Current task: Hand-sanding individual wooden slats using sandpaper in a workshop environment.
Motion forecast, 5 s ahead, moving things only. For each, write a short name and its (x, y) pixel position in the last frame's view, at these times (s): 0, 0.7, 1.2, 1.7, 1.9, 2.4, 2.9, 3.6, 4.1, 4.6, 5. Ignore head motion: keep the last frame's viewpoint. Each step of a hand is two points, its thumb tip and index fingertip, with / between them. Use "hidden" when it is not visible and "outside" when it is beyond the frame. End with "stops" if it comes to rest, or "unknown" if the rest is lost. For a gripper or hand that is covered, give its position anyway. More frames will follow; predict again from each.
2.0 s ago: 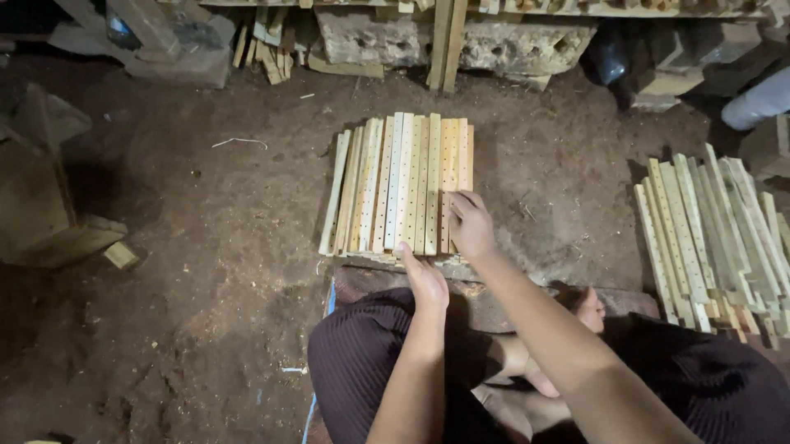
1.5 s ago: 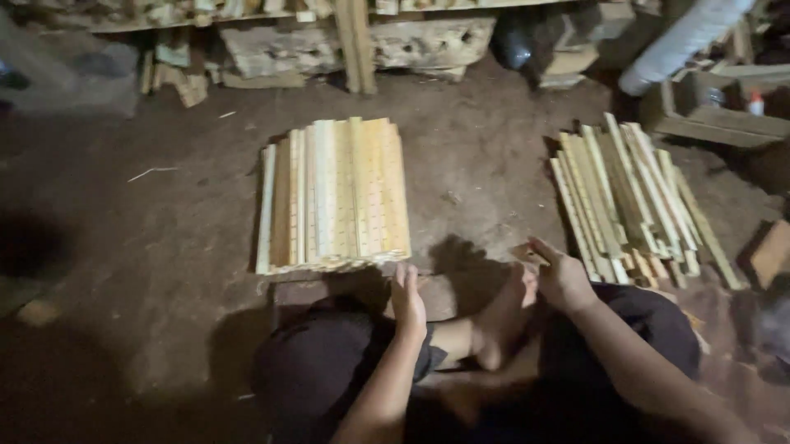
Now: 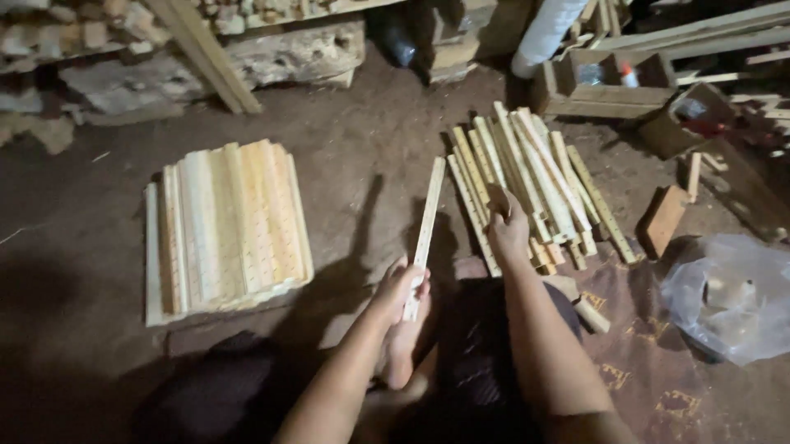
pale drilled wooden slat: (425, 237) (309, 357) (305, 372) (315, 364) (306, 364) (303, 363) (283, 373) (294, 378) (307, 369) (304, 375) (297, 372)
small folded sandpaper piece: (497, 200) (328, 318) (347, 295) (344, 288) (312, 345) (311, 333) (310, 351) (336, 298) (336, 289) (339, 287) (312, 320)
left hand: (422, 269)/(425, 266) (312, 395)/(316, 398) (304, 415)/(307, 422) (308, 415)/(316, 395) (306, 409)/(314, 396) (300, 404)/(300, 374) (285, 405)/(290, 412) (289, 409)/(301, 404) (303, 413)/(315, 395) (301, 412)/(315, 406) (302, 408)/(314, 387)
right hand: (496, 207)/(496, 186) (355, 311)/(355, 290) (361, 309)/(355, 300) (355, 305)/(341, 294) (317, 346)/(312, 333) (320, 339)/(304, 312) (321, 351)/(301, 333) (339, 311)/(327, 290) (341, 305)/(324, 282) (331, 299)/(318, 275) (315, 324)/(300, 311)

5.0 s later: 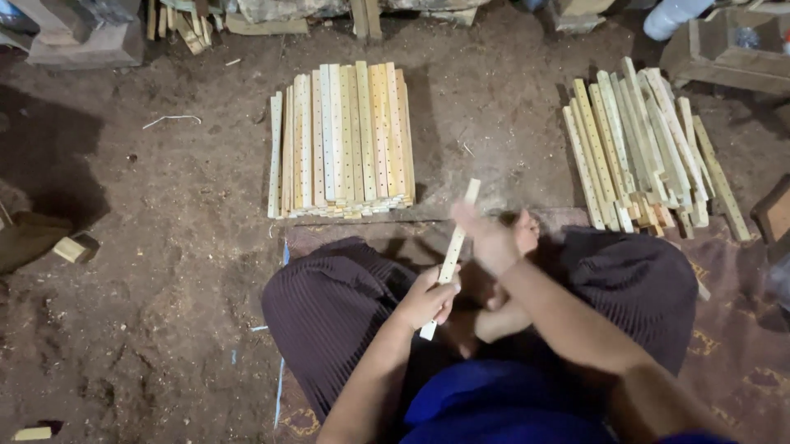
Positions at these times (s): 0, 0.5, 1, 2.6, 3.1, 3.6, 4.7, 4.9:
pale drilled wooden slat: (451, 259) (451, 256) (451, 255) (453, 239) (455, 243) (452, 242) (466, 249) (457, 248)
small folded sandpaper piece: (464, 218) (465, 218) (471, 216) (444, 248) (455, 243) (444, 252) (488, 199) (448, 265)
left hand: (456, 287)/(461, 275) (458, 282)/(462, 279) (443, 277)/(453, 265) (446, 284)/(447, 282) (447, 288)/(450, 287) (443, 288)/(444, 287) (454, 289)/(456, 290) (446, 289)/(449, 285)
right hand: (467, 223)/(454, 209) (469, 221)/(459, 206) (472, 230)/(459, 208) (463, 248)/(444, 234) (458, 245)/(452, 223) (455, 257)/(435, 238) (481, 212)/(475, 192) (450, 272)/(438, 246)

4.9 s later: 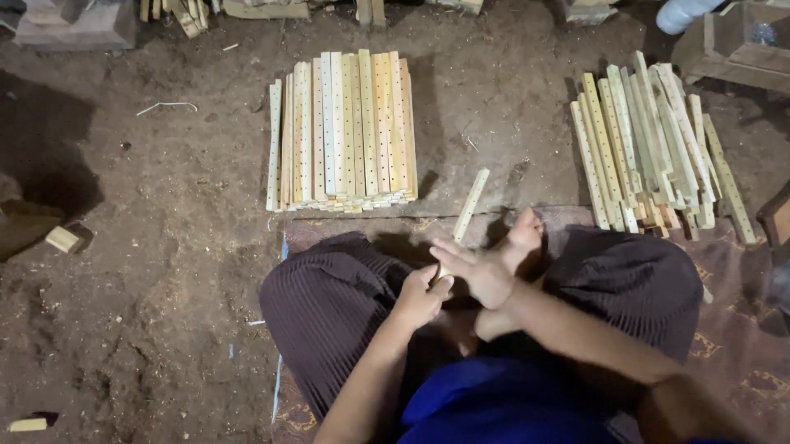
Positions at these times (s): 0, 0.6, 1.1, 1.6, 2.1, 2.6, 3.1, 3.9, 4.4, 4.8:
pale drilled wooden slat: (458, 239) (457, 234) (455, 237) (456, 230) (459, 232) (459, 241) (460, 226) (411, 162) (342, 108) (325, 114)
small folded sandpaper piece: (448, 257) (468, 209) (465, 213) (460, 215) (461, 225) (456, 242) (455, 226) (423, 163) (344, 104) (330, 114)
left hand: (446, 280)/(450, 276) (450, 279)/(446, 272) (450, 280)/(444, 279) (448, 275)/(443, 269) (450, 277)/(445, 282) (443, 283)/(433, 282) (435, 280)/(428, 275) (401, 232)/(392, 229) (338, 173)/(330, 156) (328, 167)/(314, 155)
right hand: (451, 263)/(438, 238) (476, 222)/(457, 200) (474, 223)/(454, 206) (470, 231)/(452, 202) (463, 234)/(447, 217) (456, 249)/(446, 223) (464, 246)/(442, 217) (404, 166)/(420, 137) (335, 113)/(338, 90) (324, 121)/(325, 102)

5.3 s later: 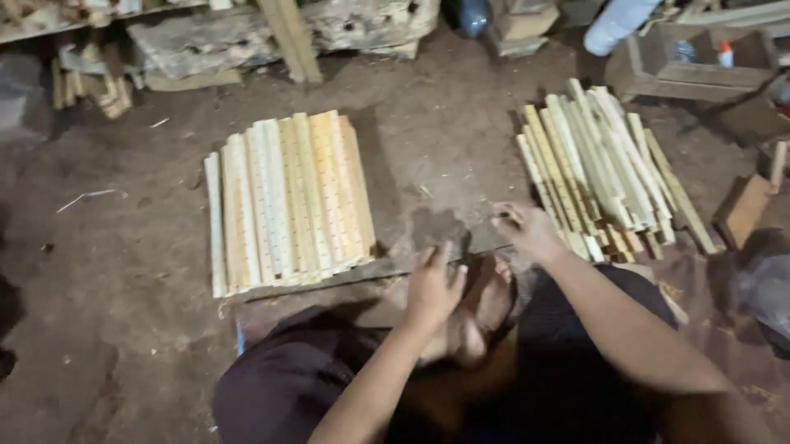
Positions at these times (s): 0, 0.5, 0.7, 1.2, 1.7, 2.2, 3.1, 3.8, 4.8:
yellowish drilled wooden slat: (544, 197) (544, 197) (536, 187) (459, 245) (423, 306) (418, 300) (421, 303) (420, 309) (418, 318)
small folded sandpaper piece: (509, 218) (586, 176) (591, 171) (467, 285) (423, 324) (416, 317) (412, 334) (425, 298) (417, 329)
left hand: (464, 269)/(450, 244) (564, 220)/(551, 226) (561, 210)/(552, 214) (463, 296)/(464, 301) (418, 374)/(425, 371) (418, 364)/(421, 369) (412, 369)/(419, 366) (415, 353)/(425, 361) (416, 361)/(419, 377)
right hand: (494, 224)/(493, 211) (583, 176)/(585, 170) (591, 172)/(591, 159) (483, 277)/(459, 257) (454, 368)/(414, 302) (430, 326)/(404, 303) (420, 340)/(395, 320) (433, 308)/(410, 287) (425, 324)/(419, 303)

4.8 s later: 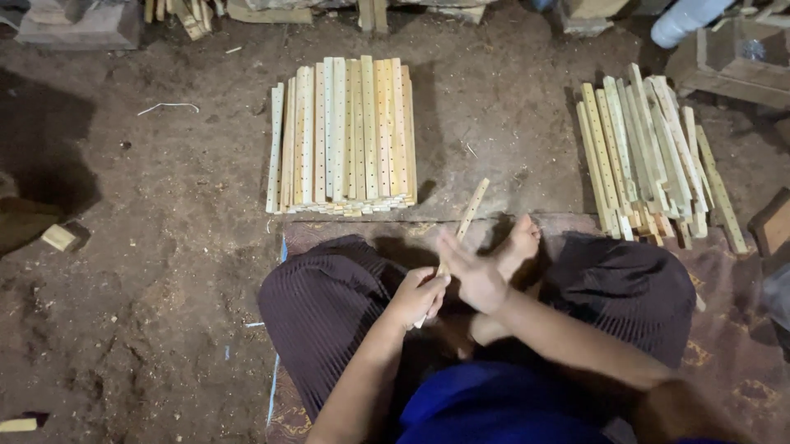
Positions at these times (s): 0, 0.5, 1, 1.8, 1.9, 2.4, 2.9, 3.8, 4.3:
yellowish drilled wooden slat: (452, 252) (453, 253) (453, 252) (457, 250) (455, 246) (452, 246) (452, 249) (467, 175) (441, 206)
small folded sandpaper piece: (452, 254) (453, 256) (450, 256) (483, 200) (467, 220) (468, 216) (467, 225) (469, 255) (504, 226)
left hand: (449, 276)/(449, 290) (450, 278)/(444, 296) (446, 281)/(446, 294) (448, 281)/(454, 274) (446, 280)/(448, 269) (443, 282)/(445, 268) (439, 282)/(439, 274) (450, 241)/(455, 236) (445, 248)/(443, 248)
right hand: (460, 251)/(458, 231) (462, 264)/(437, 240) (453, 265)/(438, 238) (489, 220)/(472, 187) (473, 236)/(458, 207) (477, 233)/(462, 205) (476, 239)/(463, 223) (453, 247)/(456, 252) (484, 232)/(489, 226)

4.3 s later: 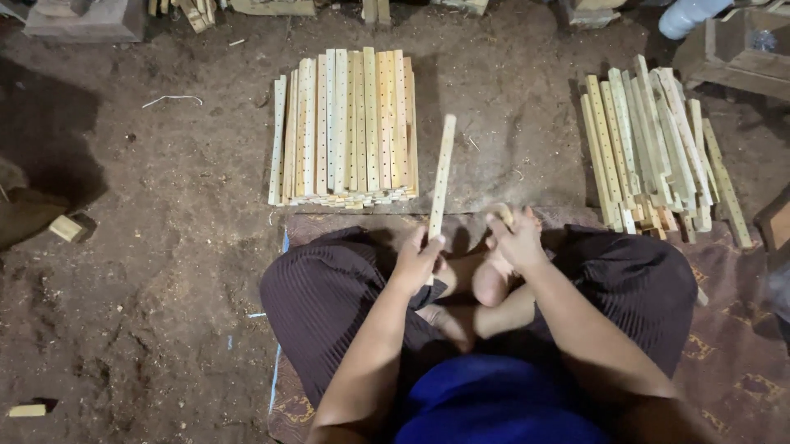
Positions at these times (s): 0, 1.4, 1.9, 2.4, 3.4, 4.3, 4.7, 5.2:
yellowish drilled wooden slat: (439, 197) (468, 236) (460, 233) (467, 234) (475, 240) (463, 234) (463, 233) (467, 227)
small folded sandpaper piece: (502, 217) (500, 182) (479, 198) (473, 224) (511, 189) (478, 202) (453, 241) (446, 255)
left hand: (443, 240)/(441, 240) (450, 276)/(454, 281) (446, 273)/(452, 275) (452, 261)/(459, 275) (460, 275)/(466, 275) (450, 282)/(457, 279) (445, 278)/(452, 271) (439, 272)/(440, 262)
right hand: (482, 223)/(487, 218) (483, 184)/(483, 177) (472, 196)/(479, 197) (482, 239)/(462, 210) (509, 196)/(495, 174) (484, 229)/(467, 191) (475, 257)/(445, 225) (452, 273)/(439, 235)

